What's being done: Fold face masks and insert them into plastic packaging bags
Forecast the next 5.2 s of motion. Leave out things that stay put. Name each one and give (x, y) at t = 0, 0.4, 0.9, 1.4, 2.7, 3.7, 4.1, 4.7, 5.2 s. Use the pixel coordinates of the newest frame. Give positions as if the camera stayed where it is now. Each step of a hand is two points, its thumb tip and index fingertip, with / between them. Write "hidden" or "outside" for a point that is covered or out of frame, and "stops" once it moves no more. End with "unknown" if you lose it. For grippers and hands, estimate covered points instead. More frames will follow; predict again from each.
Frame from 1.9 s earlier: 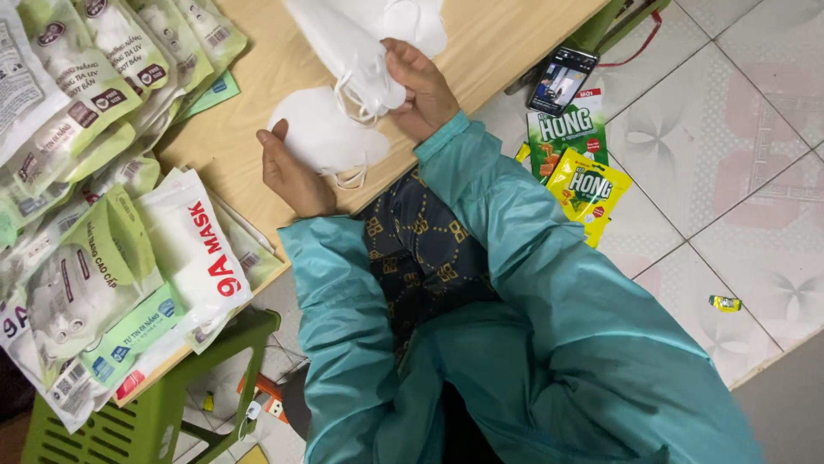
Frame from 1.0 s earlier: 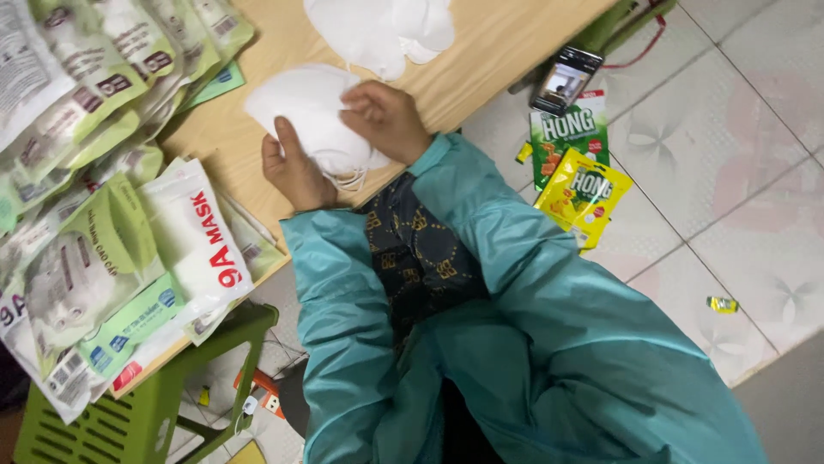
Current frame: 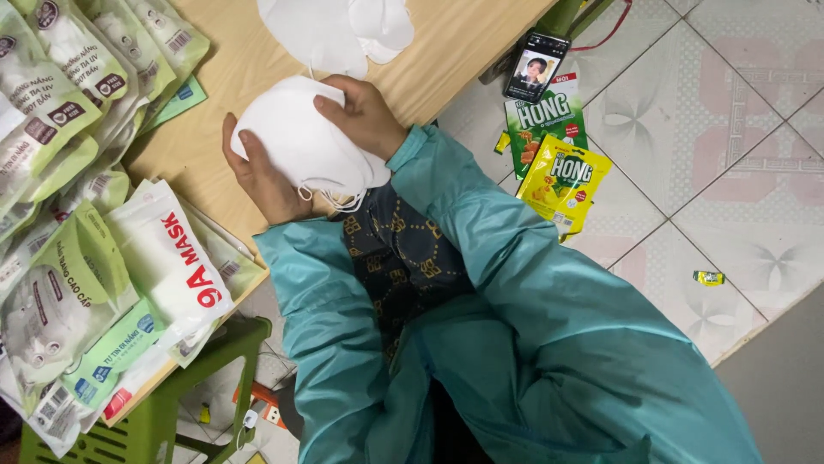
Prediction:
white folded face mask: (380, 26) (380, 26) (380, 26) (380, 26) (367, 13) (295, 122) hidden hidden hidden
white folded face mask: hidden hidden hidden hidden hidden (369, 25) (367, 24) (360, 14) (305, 99)
left hand: (241, 132)/(230, 117) (245, 132)/(265, 110) (259, 138)/(255, 108) (195, 163)/(246, 120) (273, 138)/(263, 121) (261, 141)/(217, 131) (258, 139)/(251, 127) (266, 136)/(261, 123) (239, 136)/(266, 122)
right hand: (313, 97)/(307, 96) (337, 72)/(324, 68) (335, 73)/(325, 72) (316, 96)/(316, 99) (336, 58)/(344, 40) (323, 102)/(327, 90) (333, 82)/(315, 62) (374, 60)/(382, 33) (342, 100)/(337, 87)

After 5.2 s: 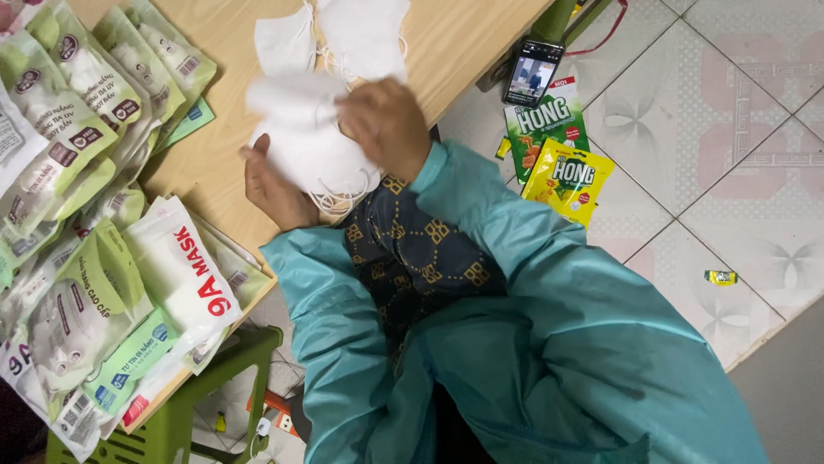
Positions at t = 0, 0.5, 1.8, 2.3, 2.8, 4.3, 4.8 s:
stack of white face masks: (318, 157) (319, 145) (321, 146) (322, 144) (311, 144) (320, 140) (323, 152)
white folded face mask: (364, 36) (363, 32) (313, 130) hidden hidden hidden hidden
white folded face mask: hidden hidden (362, 25) (361, 18) (310, 136) hidden hidden
white folded face mask: hidden hidden hidden hidden (360, 27) (362, 18) (318, 122)
left hand: (244, 151)/(270, 137) (276, 147)/(254, 133) (273, 147)/(270, 139) (276, 148)/(273, 134) (279, 140)/(265, 132) (286, 142)/(276, 131) (257, 142)/(282, 129)
right hand: (340, 113)/(335, 101) (369, 88)/(373, 45) (365, 72)/(361, 56) (374, 31)/(368, 22) (359, 187)/(345, 176) (351, 65)/(362, 47) (356, 120)/(339, 116)

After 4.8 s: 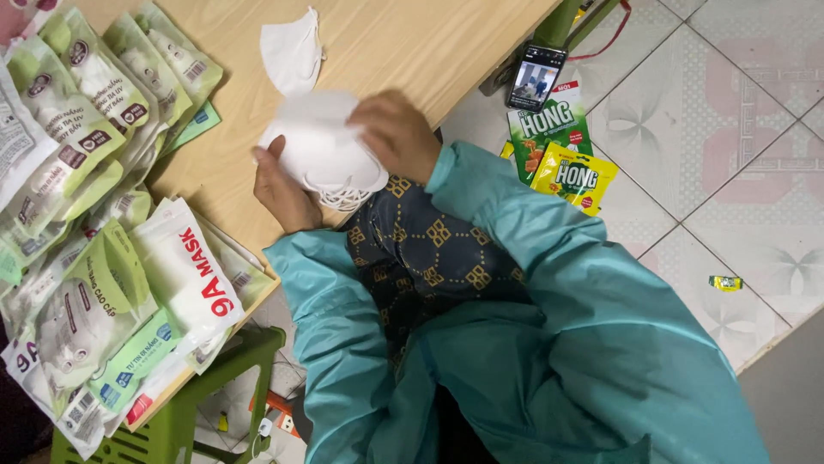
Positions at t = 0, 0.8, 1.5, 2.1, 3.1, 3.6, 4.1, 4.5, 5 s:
stack of white face masks: (327, 160) (313, 152) (314, 144) (331, 180) (304, 139) (287, 129) (279, 151) stops
white folded face mask: (291, 54) (290, 51) (313, 135) hidden hidden hidden hidden hidden hidden
left hand: (262, 150)/(287, 136) (279, 152)/(274, 143) (286, 146)/(265, 141) (295, 158)/(285, 149) (315, 161)/(284, 142) (311, 143)/(292, 146) (268, 133)/(271, 131) (265, 152)/(268, 142) (267, 151)/(267, 140)
right hand: (360, 129)/(343, 125) (313, 63)/(321, 70) (346, 119)/(342, 97) (319, 139)/(304, 114) (317, 165)/(327, 146) (325, 147)/(322, 101) (321, 137)/(316, 94) (323, 145)/(314, 116) (327, 146)/(318, 116)

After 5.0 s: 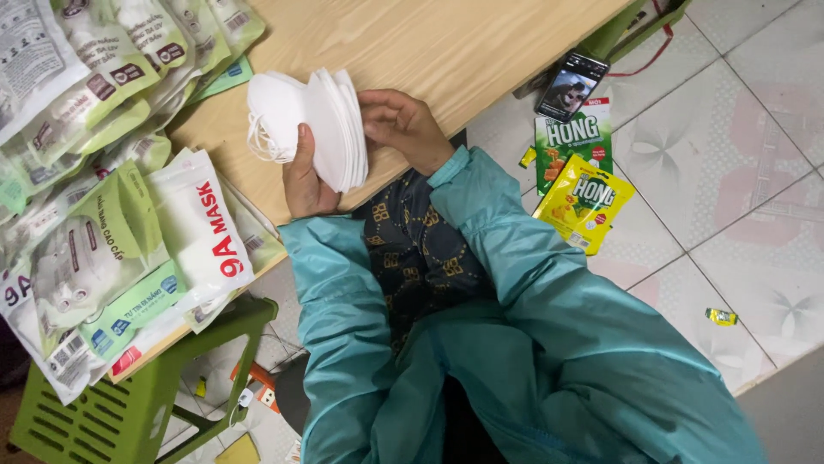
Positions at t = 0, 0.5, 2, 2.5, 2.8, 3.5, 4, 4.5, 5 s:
right hand: (364, 125)/(359, 93) (359, 160)/(354, 102) (368, 122)/(354, 110) (360, 126)/(368, 72) (366, 122)/(356, 103) (365, 124)/(357, 101) (362, 126)/(357, 99) (371, 115)/(355, 100) (367, 117)/(355, 95)

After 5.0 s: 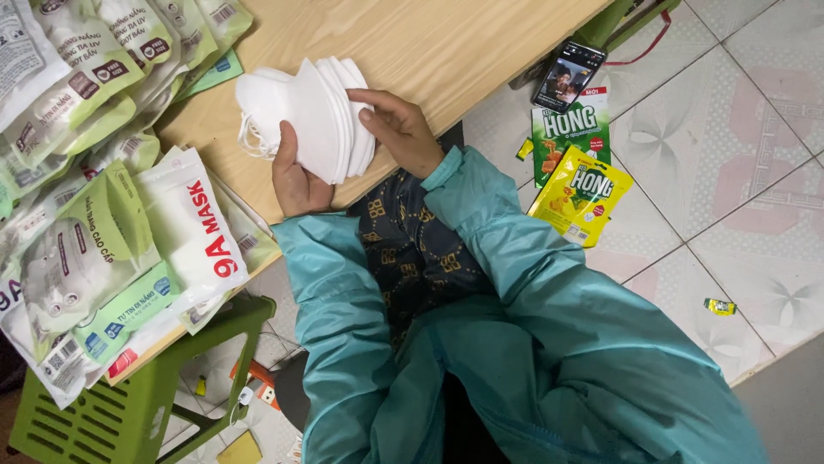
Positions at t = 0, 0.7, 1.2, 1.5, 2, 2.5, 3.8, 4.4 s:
left hand: (282, 125)/(307, 102) (287, 124)/(309, 102) (290, 124)/(312, 102) (291, 124)/(313, 104) (292, 124)/(315, 105) (291, 123)/(314, 104) (296, 117)/(310, 102) (300, 128)/(312, 109)

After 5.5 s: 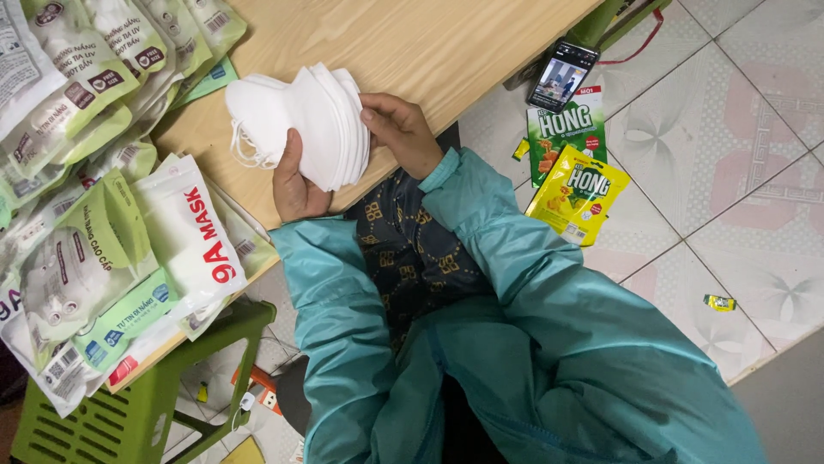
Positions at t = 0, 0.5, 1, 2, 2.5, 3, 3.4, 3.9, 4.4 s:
right hand: (364, 110)/(353, 97) (359, 116)/(350, 96) (359, 121)/(353, 79) (363, 110)/(354, 95) (360, 113)/(350, 91) (363, 107)/(354, 94) (356, 121)/(352, 92) (359, 118)/(348, 99) (362, 114)/(349, 99)

